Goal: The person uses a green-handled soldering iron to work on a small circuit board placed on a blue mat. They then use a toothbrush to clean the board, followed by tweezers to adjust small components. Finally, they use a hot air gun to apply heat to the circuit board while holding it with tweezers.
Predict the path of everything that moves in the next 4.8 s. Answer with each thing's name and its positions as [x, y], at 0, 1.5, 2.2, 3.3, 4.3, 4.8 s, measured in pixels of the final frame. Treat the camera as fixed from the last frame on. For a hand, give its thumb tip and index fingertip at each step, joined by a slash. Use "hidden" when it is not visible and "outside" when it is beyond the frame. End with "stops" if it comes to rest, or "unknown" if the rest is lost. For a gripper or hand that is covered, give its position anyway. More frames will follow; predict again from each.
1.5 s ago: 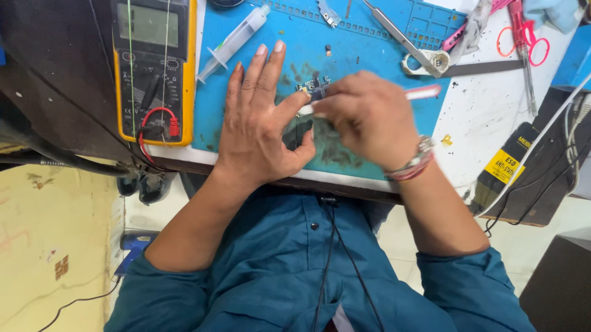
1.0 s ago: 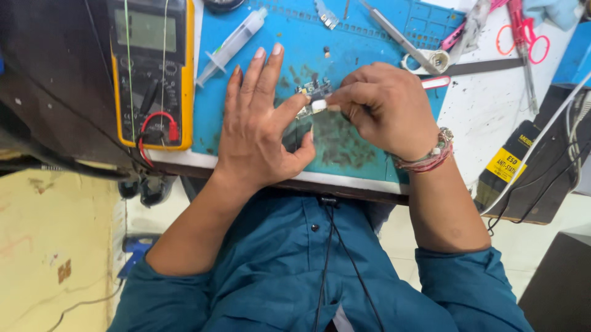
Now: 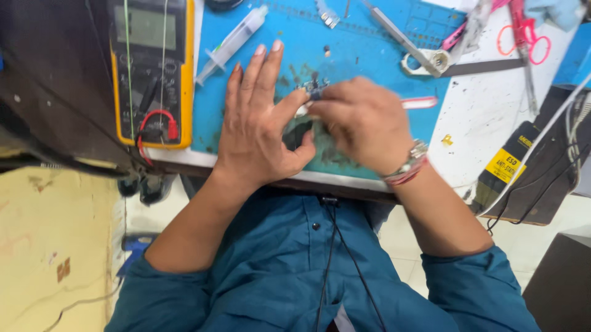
small circuit board: [312, 94] [312, 105] stops
white and red toothbrush: [368, 107] [441, 96] stops
metal tweezers: [403, 40] [459, 45] [415, 120] [370, 145] stops
left hand: [307, 134]/[304, 97] [317, 125]/[301, 81] [316, 137]/[312, 78] [314, 134]/[309, 100] [314, 134]/[307, 108] [314, 134]/[307, 108]
right hand: [332, 111]/[316, 105] [431, 106]/[465, 40] [397, 104]/[398, 101] [350, 127]/[352, 118] [345, 128]/[350, 120] [343, 127]/[348, 122]

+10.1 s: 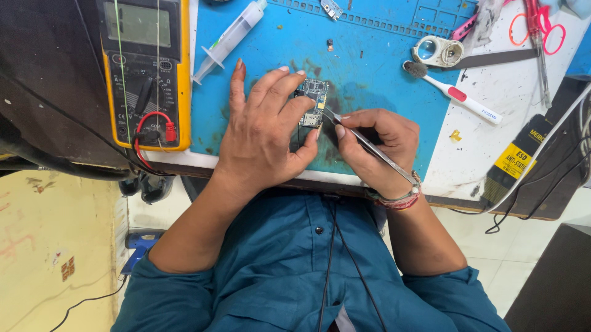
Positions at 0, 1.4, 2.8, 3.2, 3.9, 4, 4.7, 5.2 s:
small circuit board: [311, 102] [311, 102] [311, 103] [311, 103] [312, 103] [312, 103] [312, 101] [314, 69]
left hand: [316, 133]/[308, 104] [316, 133]/[309, 105] [316, 133]/[309, 105] [316, 133]/[309, 105] [316, 133]/[309, 105] [316, 133]/[308, 105] [316, 132]/[308, 104] [308, 102]/[279, 56]
right hand: [343, 127]/[347, 120] [341, 129]/[346, 123] [342, 128]/[347, 122] [342, 127]/[347, 121] [342, 127]/[347, 121] [342, 128]/[347, 122] [344, 125]/[348, 120] [352, 117]/[358, 115]

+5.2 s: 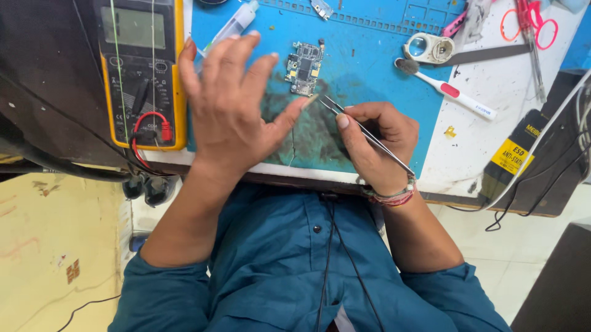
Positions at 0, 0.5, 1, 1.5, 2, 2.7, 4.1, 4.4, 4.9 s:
small circuit board: [305, 68] [312, 86] [317, 102] stops
metal tweezers: [368, 136] [377, 129] [375, 126] [386, 118] [371, 120] [365, 127] [373, 145] stops
clear plastic syringe: [224, 39] [224, 39] [224, 40] [276, 77] [278, 79] [288, 90] [215, 43] stops
left hand: [300, 101]/[271, 57] [312, 112]/[309, 67] [241, 53]/[221, 18] [280, 81]/[276, 61] [282, 84]/[279, 64] [296, 94]/[291, 70] [314, 133]/[311, 101] [313, 133]/[309, 103] [314, 133]/[309, 106]
right hand: [345, 116]/[351, 113] [357, 107]/[363, 103] [352, 108]/[361, 97] [364, 114]/[373, 92] [350, 114]/[355, 97] [345, 116]/[353, 99] [353, 133]/[355, 126] stops

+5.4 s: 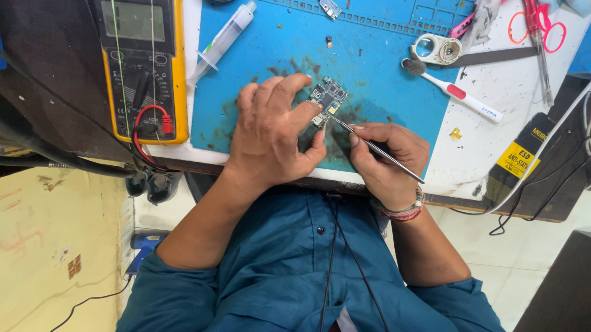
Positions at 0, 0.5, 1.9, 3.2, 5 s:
metal tweezers: [376, 148] [376, 149] [374, 151] [375, 150] [393, 94]
right hand: [355, 136]/[358, 131] [355, 137]/[358, 131] [353, 138]/[359, 133] [354, 138]/[360, 134] outside

